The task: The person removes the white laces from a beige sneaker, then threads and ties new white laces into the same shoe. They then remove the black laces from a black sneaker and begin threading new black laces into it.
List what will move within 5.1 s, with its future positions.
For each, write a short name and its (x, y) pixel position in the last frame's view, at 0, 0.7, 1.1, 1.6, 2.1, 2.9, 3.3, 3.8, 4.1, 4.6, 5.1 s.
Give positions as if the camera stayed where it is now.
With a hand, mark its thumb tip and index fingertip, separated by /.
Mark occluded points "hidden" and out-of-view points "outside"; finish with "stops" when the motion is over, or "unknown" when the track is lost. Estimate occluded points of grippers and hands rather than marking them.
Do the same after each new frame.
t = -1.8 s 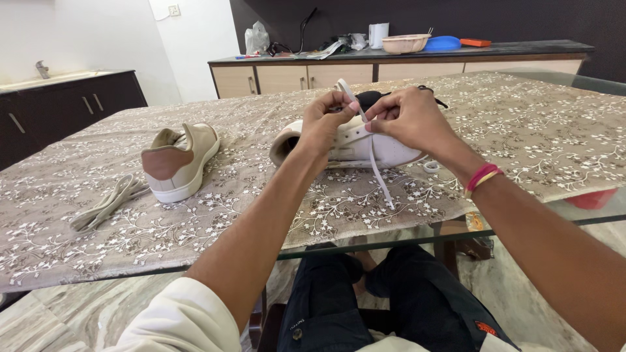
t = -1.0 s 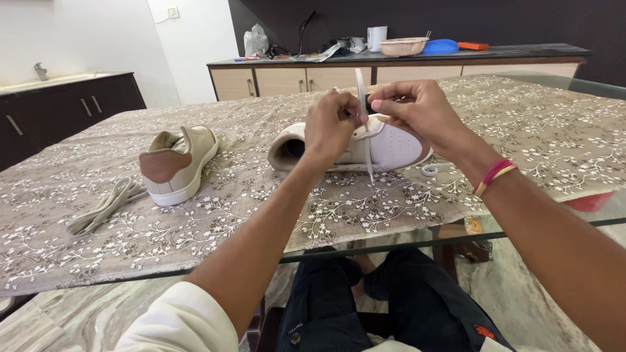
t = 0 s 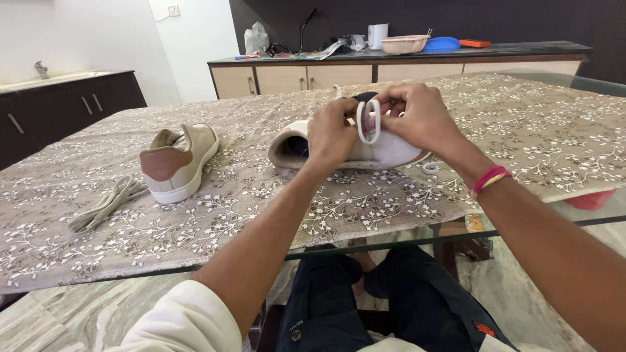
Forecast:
beige sneaker with brown heel: (352, 145) (352, 144) (355, 144) (362, 141) (358, 144) (356, 113) (357, 98) (343, 111) (321, 111) (261, 122) (280, 129)
white shoelace: (369, 119) (371, 115) (412, 112) (459, 157) (434, 151) stops
left hand: (372, 124)/(361, 114) (371, 111)/(369, 96) (369, 149)/(361, 116) (329, 156)/(315, 133) (288, 169)/(287, 155) (275, 137)/(271, 133) (328, 168)/(290, 89) (346, 180)/(299, 111) (341, 172)/(285, 127) (285, 154)/(238, 138) (306, 157)/(256, 146)
right hand: (370, 122)/(374, 108) (367, 117)/(371, 94) (403, 90)/(405, 89) (474, 140)/(454, 121) (419, 168)/(432, 137) (419, 94)/(418, 96) (423, 48)/(413, 63) (399, 45)/(383, 72) (357, 67)/(339, 79) (291, 117)/(281, 131) (293, 143)/(300, 136)

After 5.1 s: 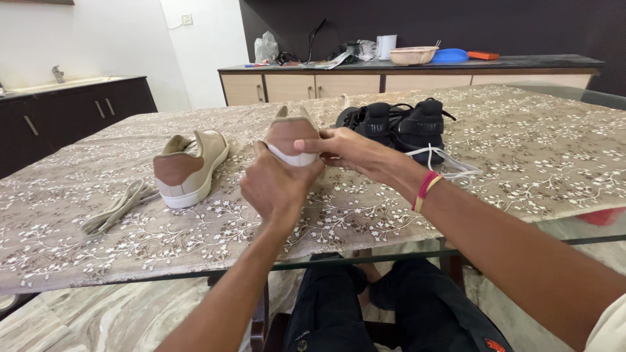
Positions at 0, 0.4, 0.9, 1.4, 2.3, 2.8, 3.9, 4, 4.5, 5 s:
beige sneaker with brown heel: (292, 137) (318, 154) (333, 150) (335, 161) (340, 170) stops
white shoelace: (442, 162) (442, 162) (442, 162) (404, 161) (413, 169) (406, 169) (382, 120) (381, 122) (408, 142) (389, 175)
left hand: (317, 164)/(267, 152) (345, 182)/(294, 166) (365, 171)/(308, 138) (369, 154)/(349, 147) (397, 166)/(392, 167) (392, 173)/(390, 173) (258, 106)/(273, 104) (257, 113)/(269, 109) (249, 127)/(232, 112) (227, 150)/(231, 153)
right hand: (304, 150)/(310, 143) (330, 170)/(331, 152) (355, 166)/(354, 136) (404, 172)/(403, 151) (424, 179)/(434, 160) (402, 174)/(417, 170) (461, 105)/(450, 122) (475, 100)/(465, 119) (521, 72)/(509, 93) (447, 141)/(452, 171)

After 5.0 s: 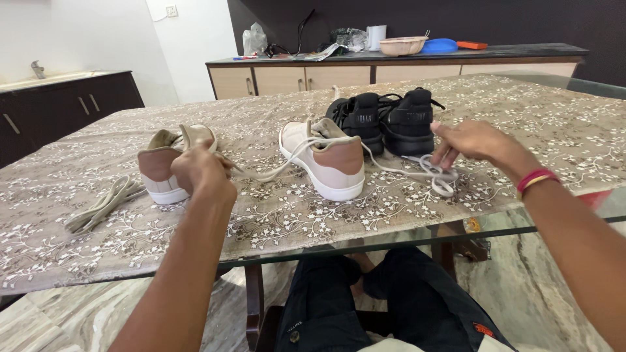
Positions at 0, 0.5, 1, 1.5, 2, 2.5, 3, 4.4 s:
white shoelace: (377, 164) (381, 165) (383, 167) (387, 164) (375, 156) (382, 156) (384, 146) (362, 91)
left hand: (214, 143)/(218, 146) (283, 164)/(264, 153) (300, 122)/(298, 127) (314, 108)/(325, 112) (349, 112)/(357, 127) (354, 114)/(350, 112) (386, 101)/(388, 120) (284, 76)/(289, 105)
right hand: (435, 131)/(440, 161) (411, 166)/(432, 160) (412, 156)/(416, 156) (370, 103)/(363, 91) (360, 96)/(349, 88) (357, 105)/(353, 97) (378, 70)/(370, 70) (527, 95)/(516, 93)

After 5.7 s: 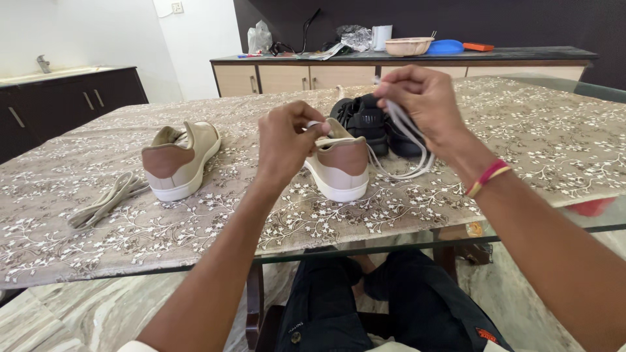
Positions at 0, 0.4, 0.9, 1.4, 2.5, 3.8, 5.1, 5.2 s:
white shoelace: (403, 132) (359, 137) (331, 126) (321, 109) (349, 142) (360, 102) (207, 112) (178, 112)
left hand: (326, 125)/(322, 119) (340, 126)/(329, 114) (324, 115)/(322, 109) (294, 88)/(294, 85) (290, 118)/(290, 118) (381, 103)/(354, 100) (211, 146)/(218, 153) (183, 149)/(183, 149)
right hand: (381, 89)/(381, 81) (336, 121)/(338, 110) (324, 116)/(322, 111) (321, 107)/(323, 127) (378, 127)/(377, 97) (372, 59)/(358, 84) (243, 109)/(236, 114) (255, 114)/(256, 116)

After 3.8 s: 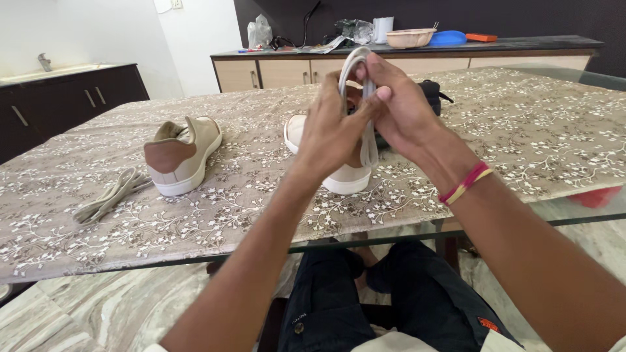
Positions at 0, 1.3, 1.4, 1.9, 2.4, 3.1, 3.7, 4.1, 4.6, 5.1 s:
beige sneaker with brown heel: (337, 166) (337, 166) (337, 166) (337, 166) (320, 153) (293, 142) (227, 148) (228, 142) stops
beige sneaker with brown heel: (182, 155) (182, 155) (182, 155) (182, 155) (182, 155) (190, 144) (188, 155) (191, 136) (179, 153) (182, 145)
white shoelace: (364, 93) (208, 104) (179, 106) (136, 180) (130, 181) (117, 205) stops
left hand: (385, 95)/(356, 92) (212, 141)/(220, 147) (184, 144)/(184, 144) (135, 192)/(118, 200) (147, 185)/(117, 183) (204, 161)/(177, 128) (203, 166)/(170, 139) (205, 148)/(173, 119) (217, 140)/(192, 115) (325, 128)/(313, 107)
right hand: (375, 50)/(361, 76) (244, 102)/(237, 107) (257, 107)/(258, 109) (314, 127)/(321, 119) (321, 162)/(330, 133) (299, 170)/(303, 126) (222, 164)/(233, 130) (229, 154)/(235, 125) (241, 144)/(245, 111) (353, 120)/(378, 87)

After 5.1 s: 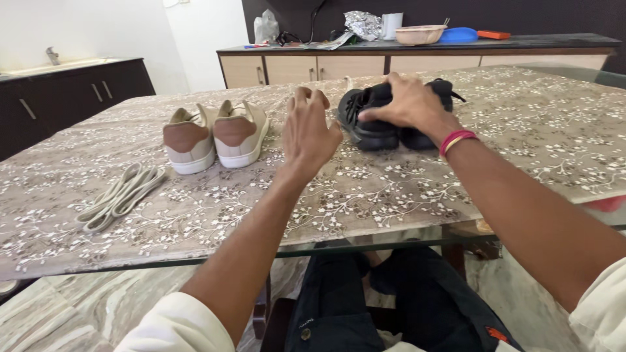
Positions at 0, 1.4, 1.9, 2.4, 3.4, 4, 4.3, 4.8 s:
black sneaker: (368, 119) (346, 154) stops
black shoelace: (352, 108) (370, 136) (372, 137) (377, 139) (373, 136) (376, 135) (380, 136) (381, 137)
left hand: (335, 125)/(323, 104) (368, 152)/(334, 121) (371, 154)/(340, 124) (372, 151)/(343, 119) (372, 146)/(340, 108) stops
right hand: (363, 117)/(390, 84) (382, 145)/(386, 134) (384, 144)/(390, 137) (407, 141)/(413, 137) (388, 136)/(397, 127) (399, 132)/(404, 130) (416, 130)/(420, 131) (396, 129)/(409, 132)

